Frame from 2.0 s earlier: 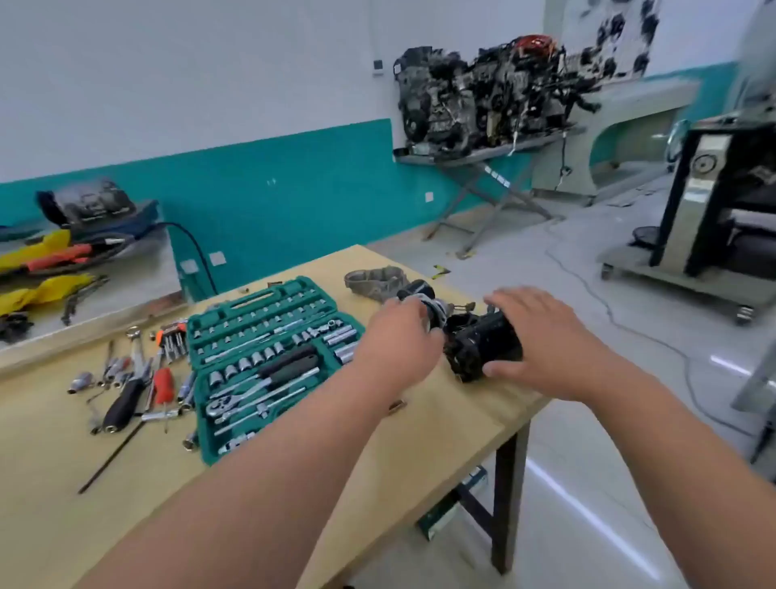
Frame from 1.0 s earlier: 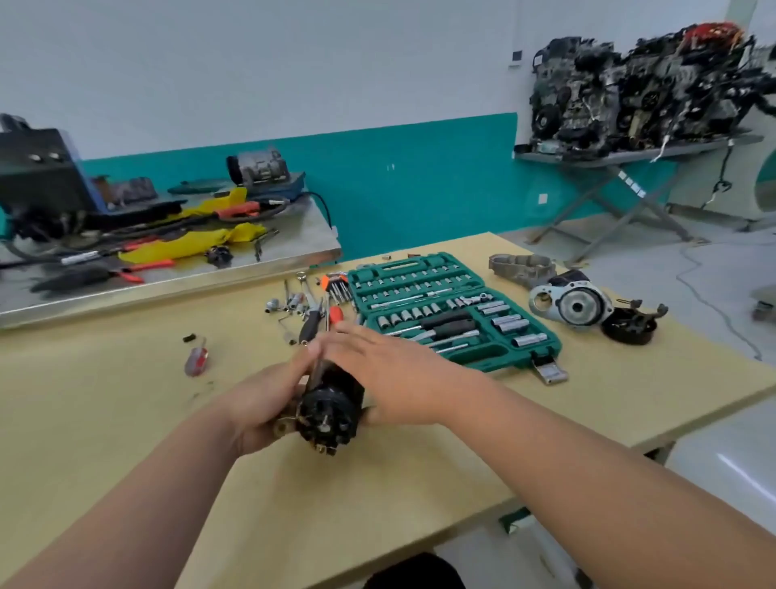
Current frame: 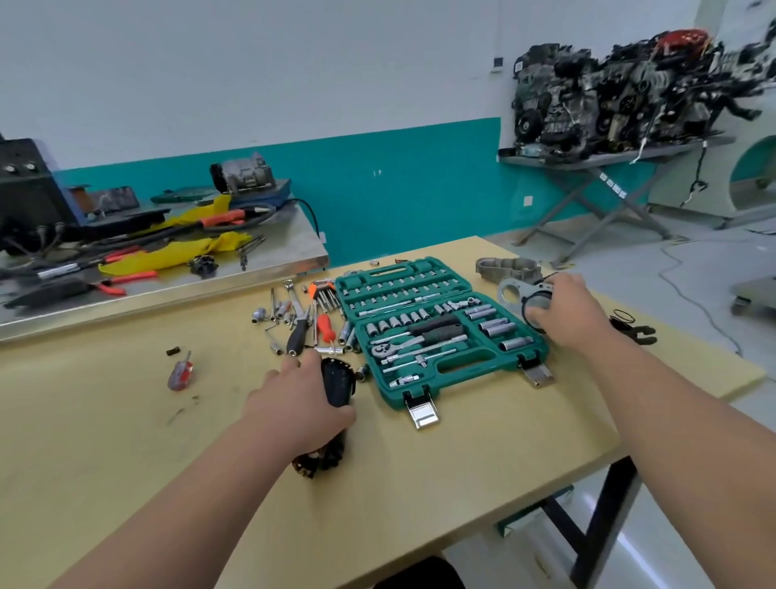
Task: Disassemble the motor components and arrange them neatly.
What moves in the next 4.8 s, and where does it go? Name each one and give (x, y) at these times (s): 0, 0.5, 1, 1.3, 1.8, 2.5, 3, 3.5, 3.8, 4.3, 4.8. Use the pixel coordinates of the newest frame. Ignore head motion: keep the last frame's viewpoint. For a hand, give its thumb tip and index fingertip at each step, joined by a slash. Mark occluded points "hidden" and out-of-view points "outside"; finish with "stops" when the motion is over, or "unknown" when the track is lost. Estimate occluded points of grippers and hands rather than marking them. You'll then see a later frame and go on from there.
pinion shaft assembly with metal plate: (529, 301) (280, 368) (226, 423) (243, 421) (228, 405) stops
black round end cap: (622, 329) (622, 329) (576, 329) (557, 329) (350, 334) (258, 333) (150, 316) (246, 283) (367, 247) (248, 267) outside
small black solenoid cylinder: (554, 286) (554, 286) (554, 286) (554, 286) (554, 286) (536, 285) (263, 337) (236, 346) (218, 352) stops
grey cast metal nose housing: (507, 270) (507, 270) (507, 270) (507, 270) (507, 270) (507, 270) (507, 270) (507, 270) (495, 266) (440, 217) (172, 358)
black plastic fork lever: (643, 334) (643, 334) hidden hidden hidden (255, 330) (166, 323) (253, 295) (351, 275) (265, 282) (26, 396)
wire coil spring: (623, 317) (623, 317) hidden hidden hidden (251, 323) (172, 315) (251, 287) (256, 280) (264, 269) (28, 373)
left hand: (353, 403)/(318, 360) (264, 319)/(293, 327) (181, 358)/(187, 386) (232, 353)/(182, 351) (341, 273)/(366, 274) (256, 318)/(261, 327) (173, 312)/(203, 305) (251, 282)/(270, 284) (347, 262)/(361, 267) (267, 262)/(283, 269) (35, 366)/(61, 368)
right hand: (531, 307)/(548, 287) (286, 401)/(270, 343) (567, 319)/(604, 308) (545, 327)/(557, 318) (314, 270)/(310, 265) (516, 296)/(547, 282) (255, 366)/(250, 324) (448, 265)/(464, 247) (500, 281)/(509, 274) (439, 238)/(450, 237) (153, 379)/(169, 365)

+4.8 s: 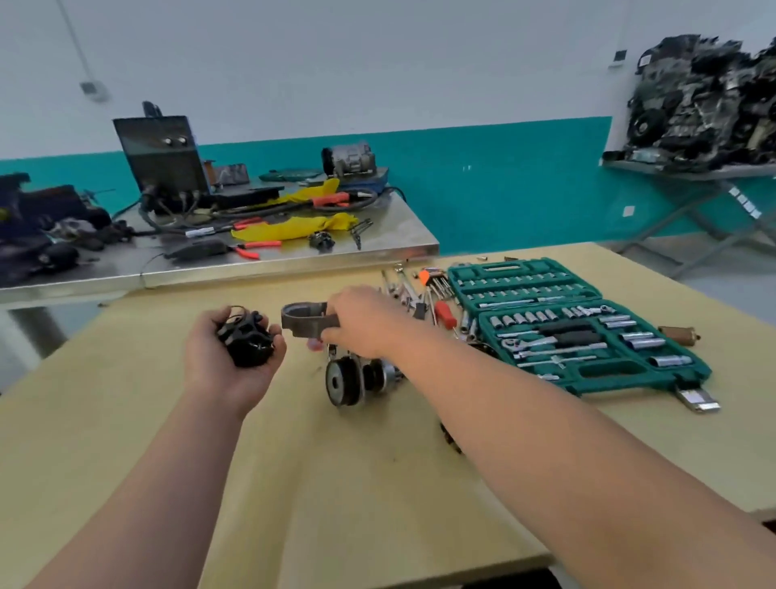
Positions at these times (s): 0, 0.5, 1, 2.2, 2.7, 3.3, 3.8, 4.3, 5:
black cylindrical stator housing: (450, 436) (450, 436) (450, 436) (450, 436) (450, 436) (450, 436) (450, 436) (450, 436) (480, 371)
pinion shaft assembly with metal plate: (361, 378) (361, 378) (361, 378) (361, 378) (361, 378) (361, 378) (361, 378) (371, 339) (384, 349)
black round end cap: (246, 341) (333, 305) (329, 322) (256, 368) (263, 366) (258, 374) (212, 382) (218, 385) (218, 385)
grey cast metal nose housing: (310, 321) (269, 326) stops
copper-coloured plunger: (679, 335) (680, 332) (680, 330) (299, 373) (312, 388) (322, 372) (325, 378) (342, 382) hidden
black plastic fork lever: (244, 332) (338, 297) (336, 314) (256, 389) stops
wire coil spring: (236, 313) (323, 279) (318, 298) (263, 366) stops
long silver bolt: hidden hidden hidden (261, 370) (270, 374) (253, 388) (239, 400) stops
long silver bolt: hidden hidden hidden (244, 365) (254, 363) (255, 372) (256, 380) stops
left hand: (236, 308)/(255, 313) (317, 277)/(334, 280) (315, 290)/(335, 298) (245, 331)/(276, 340) (261, 339)/(287, 339) (279, 376)/(282, 360) (200, 361)/(207, 360) (363, 380)/(356, 361) (341, 403)/(344, 378)
right hand: (315, 336)/(326, 326) (673, 334)/(697, 335) (686, 327)/(694, 341) (316, 389)/(298, 379) (319, 398)/(308, 375) (336, 371)/(330, 355) (321, 383)/(331, 347) (384, 349)/(392, 313) (456, 322)/(483, 303)

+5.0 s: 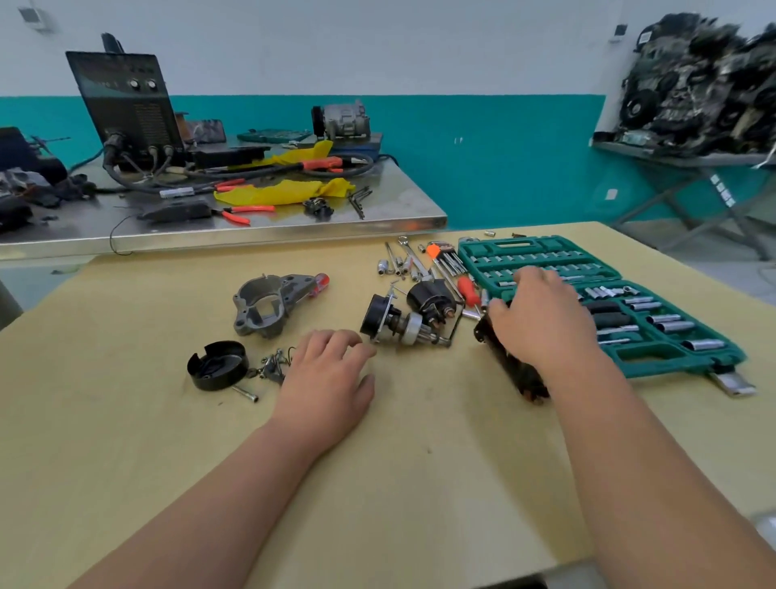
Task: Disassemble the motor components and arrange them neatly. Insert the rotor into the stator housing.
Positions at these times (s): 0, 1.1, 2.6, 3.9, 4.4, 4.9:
black cylindrical stator housing: (514, 355) (350, 302) (340, 290) stops
pinion shaft assembly with metal plate: (399, 323) (399, 323) (391, 336) (373, 385) (335, 368) (311, 356)
left hand: (363, 388)/(366, 361) (282, 316)/(290, 305) (343, 344)/(337, 296) (401, 373)/(408, 377) (358, 350)/(374, 342) (323, 331)/(329, 311)
right hand: (493, 301)/(519, 281) (328, 276)/(348, 277) (414, 298)/(406, 309) (380, 281)/(359, 312) (378, 324)/(354, 309) (408, 288)/(438, 266)

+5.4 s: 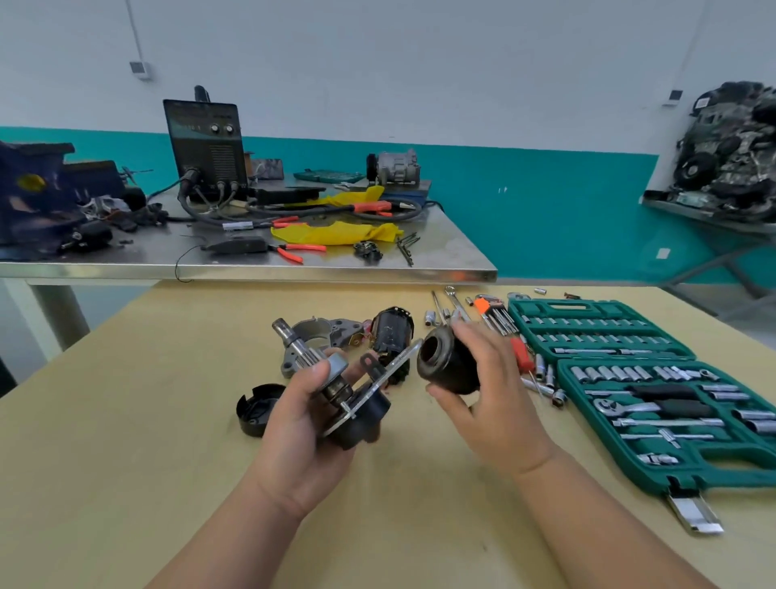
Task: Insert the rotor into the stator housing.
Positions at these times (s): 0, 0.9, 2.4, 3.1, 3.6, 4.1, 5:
pinion shaft assembly with metal plate: (339, 395) (405, 439) (455, 508) (486, 532) (488, 543) (445, 517) (449, 528)
small black solenoid cylinder: (450, 359) (463, 421) (464, 425) (479, 433) (481, 422) (466, 422) (461, 435)
left hand: (345, 362)/(356, 361) (439, 469)/(422, 398) (462, 443)/(456, 417) (498, 457)/(473, 405) (514, 479)/(457, 373) (482, 451)/(434, 362) (462, 464)/(447, 382)
right hand: (428, 382)/(453, 319) (439, 445)/(442, 362) (487, 370)/(444, 409) (479, 342)/(436, 404) (506, 329)/(447, 384) (465, 344)/(429, 390) (469, 399)/(439, 382)

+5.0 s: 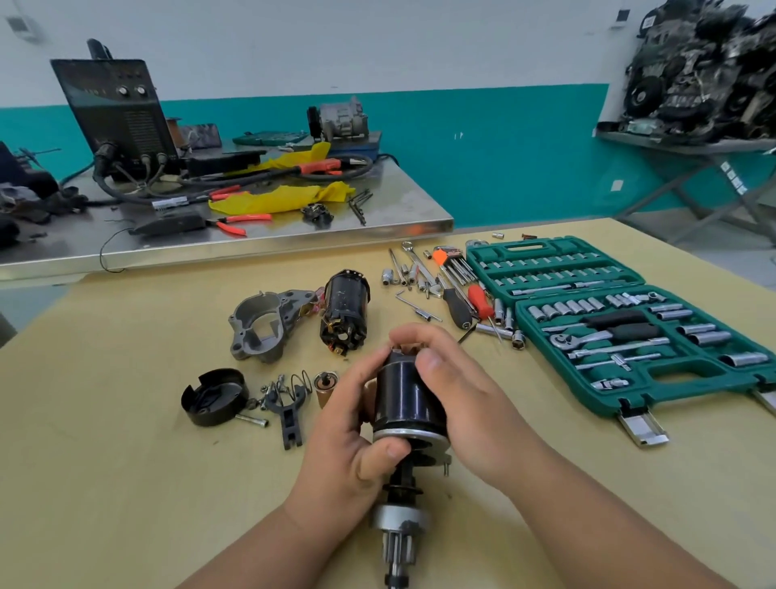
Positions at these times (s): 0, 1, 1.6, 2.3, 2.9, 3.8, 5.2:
pinion shaft assembly with metal plate: (404, 489) (381, 501) (381, 468) (366, 472) (367, 470) (362, 471) (392, 465)
small black solenoid cylinder: (409, 395) (398, 407) (398, 369) (376, 376) (379, 377) (376, 372) (415, 368)
left hand: (409, 425)/(395, 342) (382, 429)/(380, 358) (334, 375)/(322, 321) (269, 378)/(271, 373) (254, 395)/(266, 380) (352, 395)/(359, 405) (382, 392)/(385, 399)
right hand: (415, 357)/(383, 344) (376, 471)/(365, 362) (385, 396)/(374, 333) (364, 410)/(357, 338) (365, 411)/(360, 338) (360, 393)/(360, 333) (414, 371)/(406, 328)

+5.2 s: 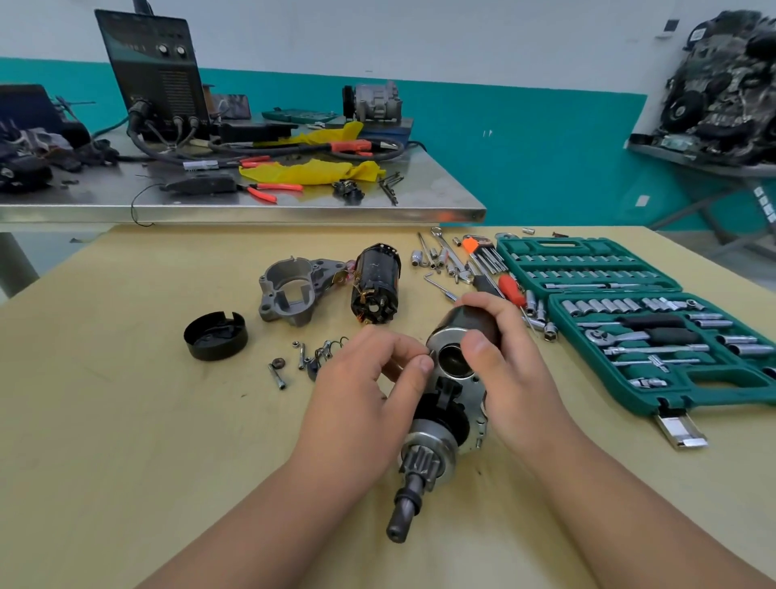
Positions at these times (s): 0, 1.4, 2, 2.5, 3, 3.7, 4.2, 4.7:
pinion shaft assembly with metal plate: (433, 431) (501, 369) (478, 391) (471, 405) stops
small black solenoid cylinder: (464, 336) (551, 306) (514, 317) (501, 323) (501, 321) (499, 323) stops
small dark screw: hidden (396, 443) (396, 444) (395, 423) (405, 422) (426, 422) (413, 437) (403, 449)
left hand: (425, 359)/(430, 365) (330, 338)/(355, 345) (402, 419)/(409, 431) (406, 418)/(394, 420) (413, 389)/(419, 411) (439, 422)/(441, 417) (392, 414)/(416, 409) (379, 398)/(395, 388)
right hand: (466, 338)/(455, 297) (543, 289)/(546, 273) (479, 321)/(516, 273) (462, 333)/(502, 279) stops

